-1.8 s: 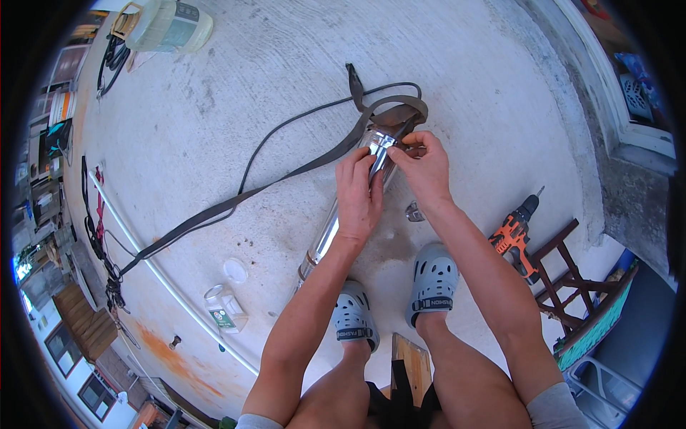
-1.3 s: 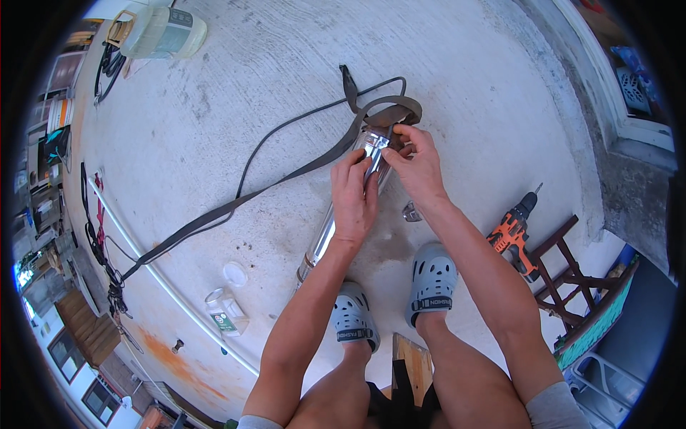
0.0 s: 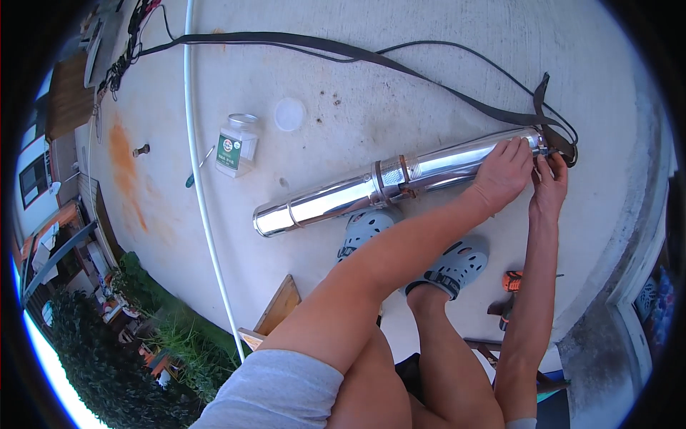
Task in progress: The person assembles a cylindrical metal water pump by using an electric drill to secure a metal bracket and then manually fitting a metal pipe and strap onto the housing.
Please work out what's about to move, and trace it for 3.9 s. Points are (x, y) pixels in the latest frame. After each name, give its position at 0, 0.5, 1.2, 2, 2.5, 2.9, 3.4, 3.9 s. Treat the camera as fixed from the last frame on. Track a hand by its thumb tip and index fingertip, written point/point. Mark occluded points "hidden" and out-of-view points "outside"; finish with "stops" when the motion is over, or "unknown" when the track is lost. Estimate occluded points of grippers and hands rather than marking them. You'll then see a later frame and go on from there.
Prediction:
small metal strap bracket: (539, 147) (537, 147) (538, 151) (526, 145) stops
left hand: (520, 172)/(528, 150) (517, 172)/(528, 149) (514, 174)/(528, 150) (498, 162)/(518, 147) (500, 161)/(519, 147) (497, 161)/(528, 149) (491, 165)/(528, 147) (493, 168)/(530, 149)
right hand: (539, 155)/(549, 150) (539, 156)/(550, 152) (536, 157)/(547, 152) (524, 153)/(537, 148) (525, 152)/(534, 147) (526, 153)/(534, 147) (528, 155)/(534, 150) (530, 160)/(530, 159)

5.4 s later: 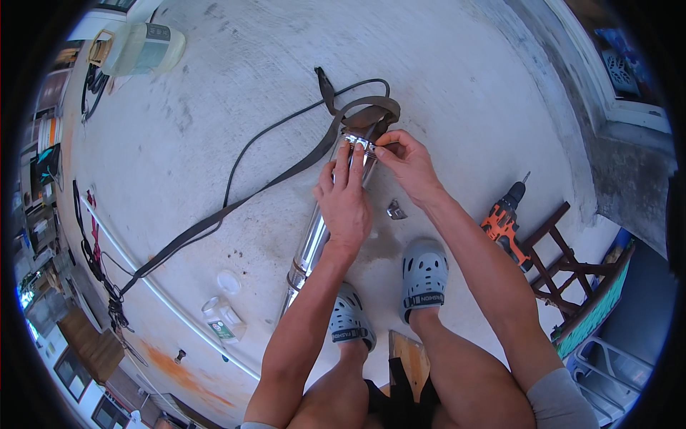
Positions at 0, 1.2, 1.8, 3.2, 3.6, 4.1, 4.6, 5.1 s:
long shiny metal cable guard strip: (337, 206) (337, 202) (299, 222) (326, 207) (329, 209) (329, 212) (335, 208) (338, 208)
small metal strap bracket: (362, 143) (379, 130) (380, 128) (378, 132) (377, 132) (362, 136) (360, 132) (364, 127)
left hand: (352, 187)/(358, 148) (348, 186)/(337, 176) (256, 238)/(254, 234) (296, 256)/(290, 253) (303, 254)/(296, 252) (278, 266)/(294, 252) (312, 265)/(309, 261) (319, 271)/(305, 264)
right hand: (376, 151)/(377, 143) (389, 144)/(386, 142) (391, 143)/(387, 140) (390, 148)/(386, 146) (388, 148)/(385, 145) (377, 149)/(377, 145) (377, 144)/(379, 139) (379, 138)/(381, 132)

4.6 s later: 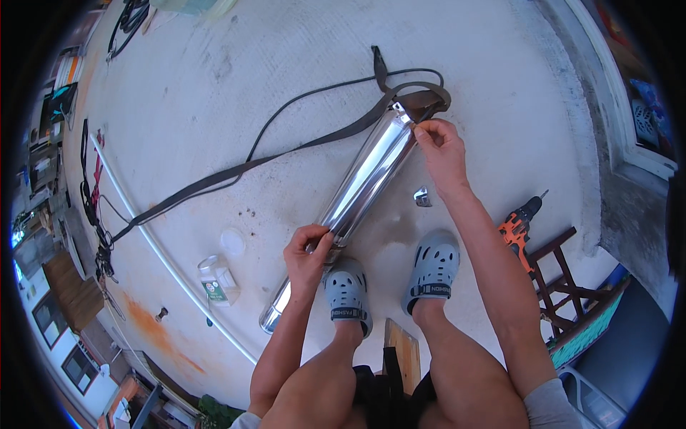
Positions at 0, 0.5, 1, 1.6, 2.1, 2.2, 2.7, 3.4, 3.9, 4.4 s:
long shiny metal cable guard strip: (363, 182) (367, 183) (372, 181) (373, 177) (368, 172) (365, 170) (375, 168) (370, 172) stops
left hand: (329, 235)/(326, 231) (332, 244)/(321, 233) (341, 248)/(332, 232) (357, 215)/(356, 186) (388, 169)/(389, 141) (385, 169)/(387, 141) (377, 167)/(377, 137) (379, 167)/(383, 136) (381, 166)/(389, 135) (385, 157)/(393, 133)
right hand: (418, 129)/(420, 126) (421, 125)/(423, 120) (421, 123)/(423, 118) (415, 127)/(416, 124) (412, 127)/(413, 126) (411, 126)/(412, 125) (422, 128)/(418, 125) (418, 136)/(415, 137) stops

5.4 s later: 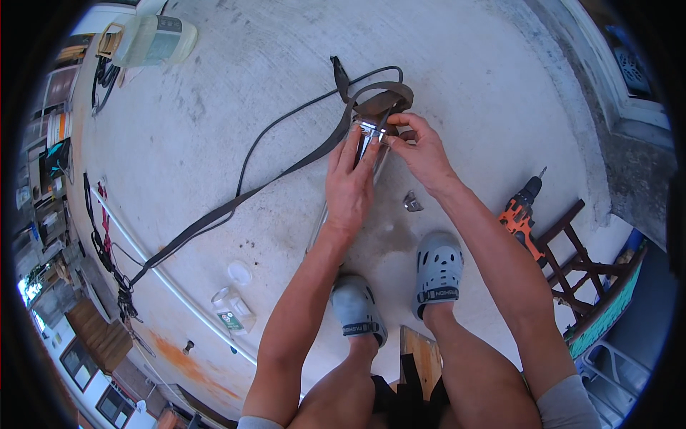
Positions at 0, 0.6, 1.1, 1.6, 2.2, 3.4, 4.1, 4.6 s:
left hand: (365, 163)/(375, 139) (372, 159)/(378, 141) (372, 157)/(378, 142) (374, 156)/(375, 139) (379, 152)/(377, 137) (324, 262)/(306, 244) (334, 266)/(315, 244) (336, 266)/(316, 244)

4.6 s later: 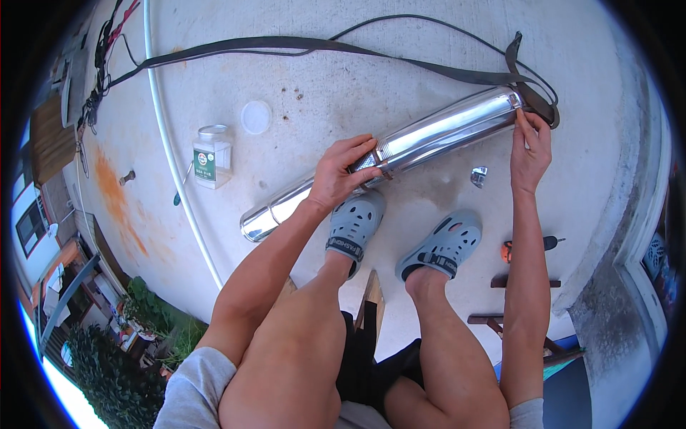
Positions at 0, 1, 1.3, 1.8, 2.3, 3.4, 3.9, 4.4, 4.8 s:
left hand: (380, 175)/(374, 142) (378, 174)/(370, 140) (376, 174)/(370, 141) (378, 185)/(371, 139) (376, 180)/(369, 133) (374, 169)/(367, 135) (378, 174)/(369, 138) (382, 171)/(372, 132) (417, 158)/(425, 128)

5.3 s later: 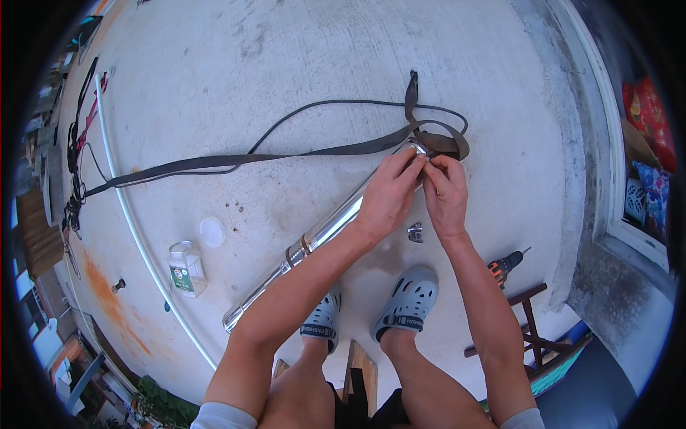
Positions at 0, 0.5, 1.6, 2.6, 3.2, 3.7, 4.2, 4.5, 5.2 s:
long shiny metal cable guard strip: (368, 201) (370, 202) (370, 206) (373, 213) (370, 214) (377, 208) (383, 207) (381, 207) (367, 210)
small metal strap bracket: (422, 151) (423, 155) (425, 155) (453, 221) stops
small curved metal cover: (416, 232) (416, 232) (416, 232) (416, 232) (405, 237) (320, 255) (323, 252) (320, 255) (319, 248)
left hand: (414, 182)/(424, 157) (410, 183)/(424, 160) (408, 187)/(423, 160) (407, 189)/(416, 173) (419, 185)/(423, 175) (429, 184)/(431, 172) (435, 183)/(437, 171) (432, 186)/(437, 171) (331, 265)/(307, 235)
right hand: (427, 174)/(425, 162) (428, 172)/(438, 156) (430, 177)/(438, 157) (455, 233)/(460, 224) (406, 249)/(408, 244) (334, 265)/(334, 257) (334, 258)/(333, 243) (338, 259)/(324, 252) (336, 247)/(325, 238)

